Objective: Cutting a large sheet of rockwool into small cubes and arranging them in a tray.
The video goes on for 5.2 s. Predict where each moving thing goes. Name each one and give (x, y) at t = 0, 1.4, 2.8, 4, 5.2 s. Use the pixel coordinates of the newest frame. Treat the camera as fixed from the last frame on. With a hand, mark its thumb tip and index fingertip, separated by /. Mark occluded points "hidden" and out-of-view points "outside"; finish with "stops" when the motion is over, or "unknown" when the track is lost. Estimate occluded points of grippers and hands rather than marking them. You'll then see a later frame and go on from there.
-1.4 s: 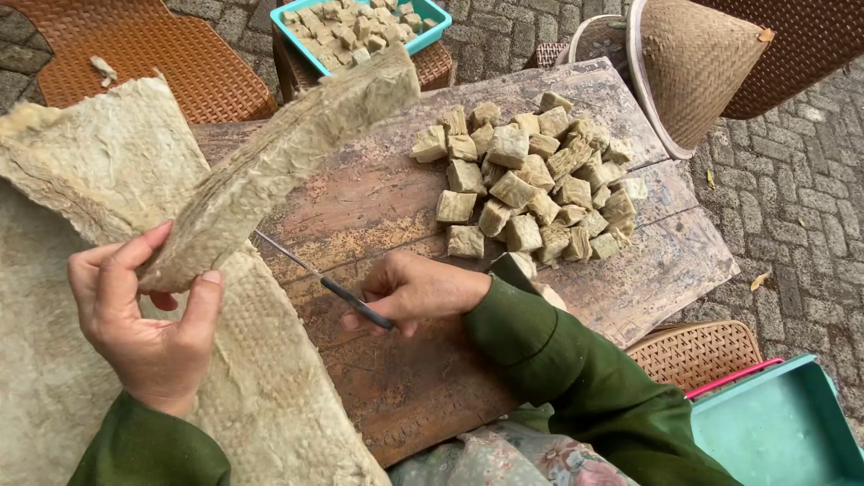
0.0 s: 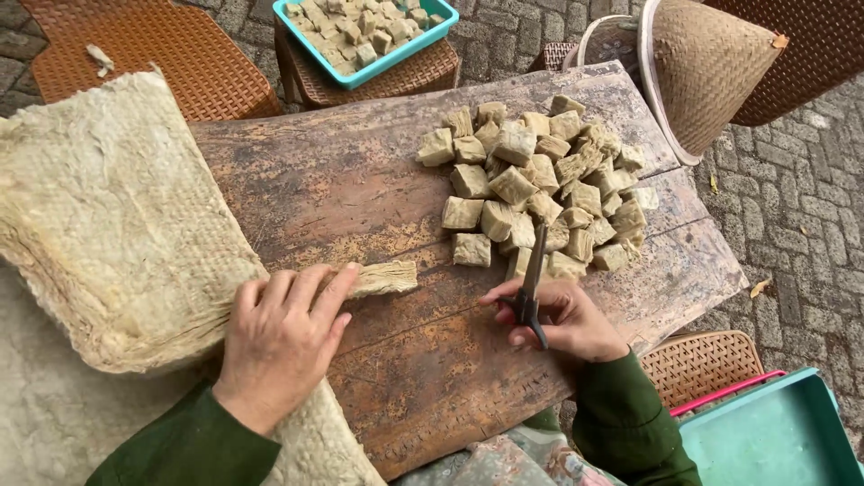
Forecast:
black-handled scissors: (529, 288) (433, 314) (435, 314) (429, 316) (423, 314)
long rockwool strip: (331, 286) (328, 273) (340, 284) (343, 290) (349, 296)
left hand: (349, 323)/(345, 266) (343, 244)/(338, 267) (357, 268)/(350, 274) (362, 272)/(352, 283) (367, 286)/(353, 294)
right hand: (515, 342)/(494, 303) (451, 377)/(433, 342) (440, 373)/(471, 350) (429, 373)/(468, 352) (429, 385)/(461, 351)

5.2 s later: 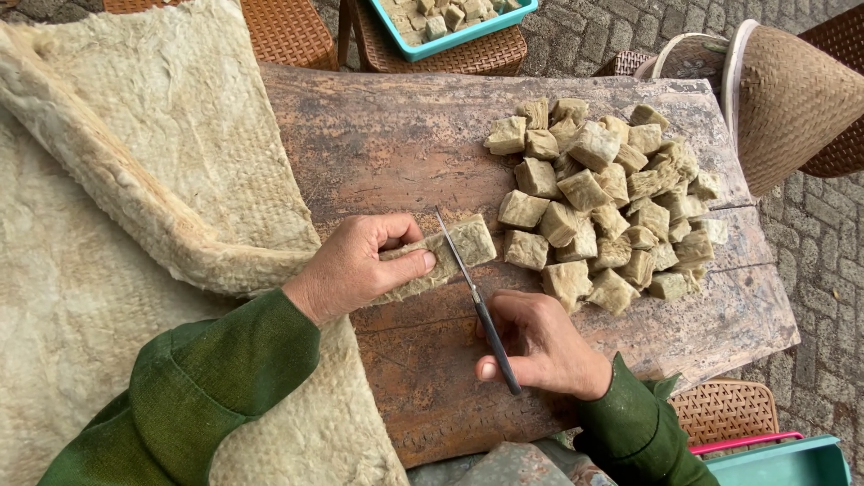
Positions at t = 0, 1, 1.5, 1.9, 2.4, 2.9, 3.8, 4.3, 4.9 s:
black-handled scissors: (478, 301) (492, 293) (496, 296) (494, 299) (496, 304) stops
long rockwool strip: (409, 267) (421, 263) (426, 264) (425, 268) (425, 272) (425, 280) stops
left hand: (430, 261)/(412, 267) (422, 260)/(412, 257) (422, 264)/(412, 262) (430, 276)/(409, 273) (432, 281)/(412, 281) stops
right hand: (479, 374)/(506, 346) (486, 357)/(502, 323) (490, 367)/(517, 329) (485, 365)/(518, 329) (493, 377)/(530, 333) (490, 382)/(522, 336) (490, 379)/(532, 345) (490, 371)/(535, 349) (489, 378)/(526, 342)

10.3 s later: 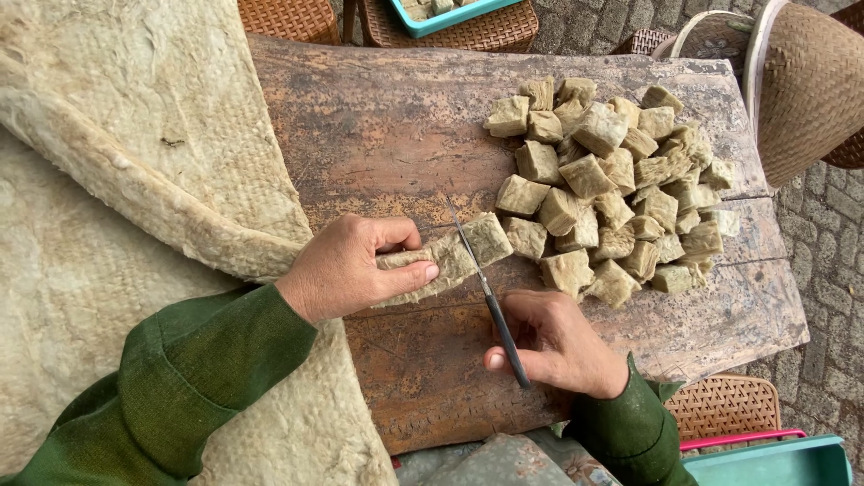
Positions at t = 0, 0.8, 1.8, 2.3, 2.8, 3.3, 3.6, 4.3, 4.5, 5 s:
black-handled scissors: (487, 296) (489, 297) (521, 270) (508, 280) (504, 302) (547, 225) (527, 192) (506, 239) (466, 264) (442, 289)
long rockwool strip: (421, 266) (420, 266) (413, 274) (402, 251) (406, 254) (406, 280) (401, 274) (382, 229) (371, 232) (359, 221)
small rockwool cube: (521, 196) (521, 196) (521, 196) (521, 196) (504, 206) (493, 202) stops
left hand: (433, 273)/(407, 265) (432, 273)/(407, 266) (427, 276)/(414, 275) (417, 246)/(403, 248) (421, 248)/(406, 247) (421, 275)/(408, 263) (418, 274)/(405, 265) (388, 227)/(382, 230) (374, 221)/(371, 229) (361, 213)/(362, 221)
right hand: (488, 366)/(524, 346) (489, 365)/(521, 348) (527, 319)/(513, 336) (498, 321)/(483, 340) (528, 347)/(496, 347) (550, 279)/(542, 300) (515, 230)/(499, 247) (534, 315)/(468, 283) (490, 338)/(444, 309) (456, 363)/(441, 318)

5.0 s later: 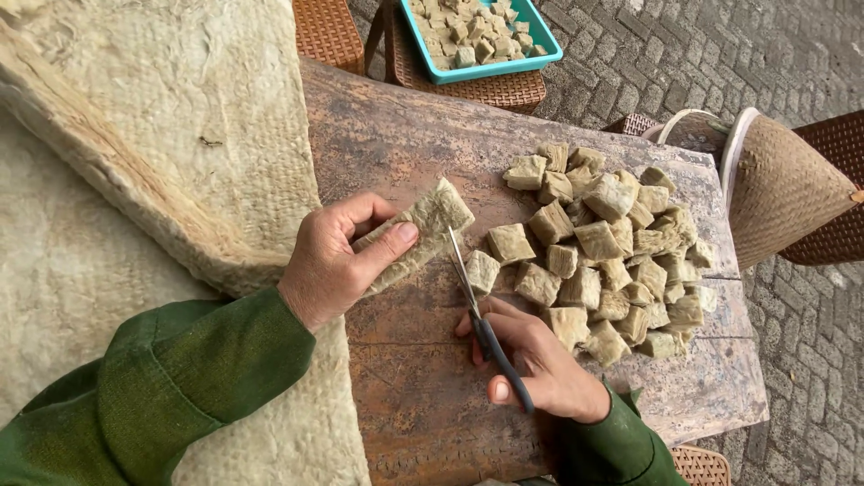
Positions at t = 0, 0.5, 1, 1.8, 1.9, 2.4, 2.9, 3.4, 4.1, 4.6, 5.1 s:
long rockwool strip: (405, 240) (411, 257) (412, 257) (411, 266) (411, 266) (414, 266) (413, 268) (414, 269) (417, 273) (415, 272) (421, 279)
left hand: (409, 232)/(406, 240) (419, 254)/(416, 251) (421, 254)/(410, 250) (426, 264)/(411, 267) (425, 263)/(410, 266) (429, 265)/(414, 268) (431, 264)/(412, 266) (431, 268)/(417, 270) (433, 271)/(417, 271) (432, 272)/(417, 274) (434, 281)/(417, 281)
right hand: (498, 386)/(464, 343) (477, 385)/(470, 342) (468, 385)/(470, 339) (463, 385)/(477, 349) (461, 382)/(475, 347) (462, 381)/(481, 351) (462, 379)/(485, 353) (462, 383)/(484, 357) (463, 382)/(481, 356) (462, 379)/(495, 365) (465, 391)/(480, 364)

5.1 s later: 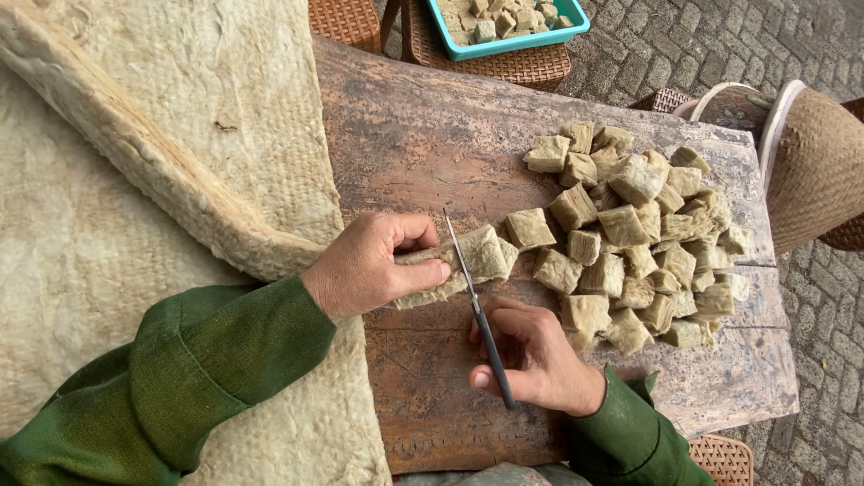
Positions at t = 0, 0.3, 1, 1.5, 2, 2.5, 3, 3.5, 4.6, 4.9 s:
black-handled scissors: (478, 311) (479, 306) (478, 306) (511, 331) (529, 316) (547, 298) (607, 292) (531, 311) (532, 255) (527, 254)
long rockwool strip: (431, 270) (423, 264) (429, 267) (468, 295) (482, 287) (474, 302) (475, 258) (448, 214) (423, 191) (431, 197)
left hand: (444, 272)/(427, 272) (441, 264)/(427, 265) (445, 268)/(430, 267) (490, 293)/(474, 289) (521, 287)/(500, 286) (485, 322)/(487, 278) (483, 283)/(476, 249) (460, 215)/(464, 199) (440, 188)/(443, 171) (442, 196)/(446, 180)
right hand: (474, 384)/(490, 356) (470, 370)/(498, 352) (471, 371)/(490, 347) (500, 394)/(519, 376) (513, 362)/(545, 379) (526, 345)/(529, 362) (611, 327)/(578, 354) (540, 360)/(523, 368) (524, 289)/(500, 300) (544, 301)/(519, 319)

